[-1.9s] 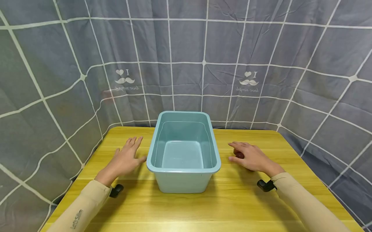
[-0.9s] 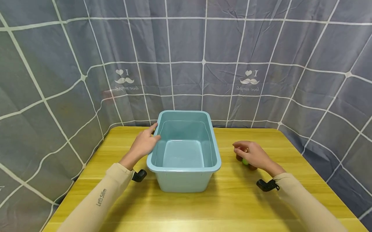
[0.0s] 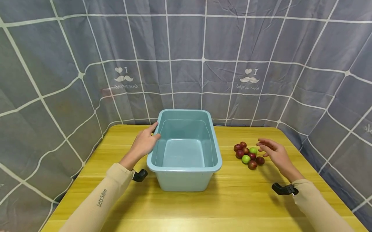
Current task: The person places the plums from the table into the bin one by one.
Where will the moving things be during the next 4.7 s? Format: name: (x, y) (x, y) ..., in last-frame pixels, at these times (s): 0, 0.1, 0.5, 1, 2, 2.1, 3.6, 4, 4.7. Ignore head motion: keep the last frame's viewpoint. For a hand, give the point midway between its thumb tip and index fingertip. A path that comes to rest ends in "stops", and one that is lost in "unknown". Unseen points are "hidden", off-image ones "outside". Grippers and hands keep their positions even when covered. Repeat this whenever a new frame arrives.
right hand: (258, 142) (261, 143) (271, 148) (267, 154) (264, 156) (263, 156) (259, 159) stops

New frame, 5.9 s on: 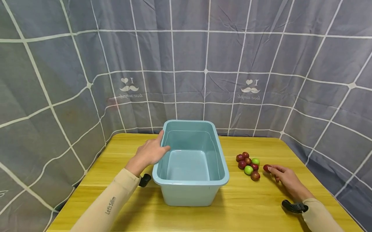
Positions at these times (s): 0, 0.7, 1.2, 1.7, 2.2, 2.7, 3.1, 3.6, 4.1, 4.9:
dark red plum: (267, 168) (264, 155) (258, 145) (252, 138) (242, 128) (233, 124) (228, 122) (219, 119) (207, 118) (192, 128)
right hand: (267, 167) (264, 154) (258, 145) (252, 137) (242, 127) (233, 123) (227, 122) (218, 118) (205, 117) (190, 128)

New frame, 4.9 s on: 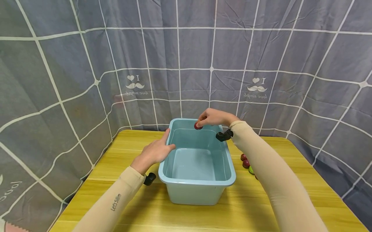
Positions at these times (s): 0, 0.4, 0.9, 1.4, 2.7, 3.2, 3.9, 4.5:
dark red plum: (198, 126) (194, 133) (192, 140) (193, 145) (195, 149) stops
right hand: (195, 126) (192, 133) (190, 140) (191, 143) (208, 137) (232, 135) (256, 142) (264, 147)

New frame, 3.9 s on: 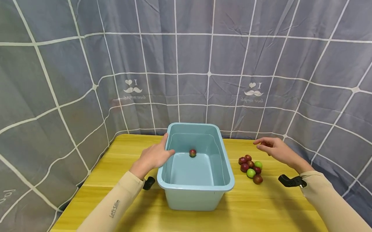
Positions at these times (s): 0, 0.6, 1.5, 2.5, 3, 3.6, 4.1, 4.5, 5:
right hand: (254, 145) (261, 150) (262, 155) (260, 161) stops

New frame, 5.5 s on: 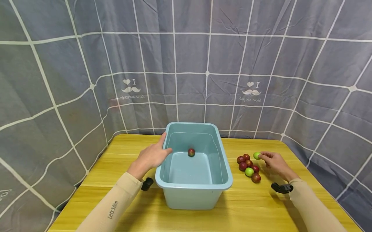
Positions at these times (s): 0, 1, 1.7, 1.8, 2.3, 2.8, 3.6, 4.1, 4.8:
green plum: (257, 155) (245, 139) (230, 131) (228, 130) (216, 129) (209, 130) (195, 137) (192, 139) (184, 165)
right hand: (257, 154) (245, 140) (230, 131) (227, 130) (215, 129) (205, 131) (190, 137) (186, 141) (189, 141)

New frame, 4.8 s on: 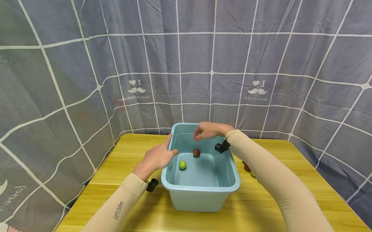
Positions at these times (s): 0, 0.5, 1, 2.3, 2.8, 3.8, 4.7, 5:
right hand: (192, 140) (205, 137) (214, 137) (242, 145) (251, 150) (262, 163) (264, 174) (264, 176)

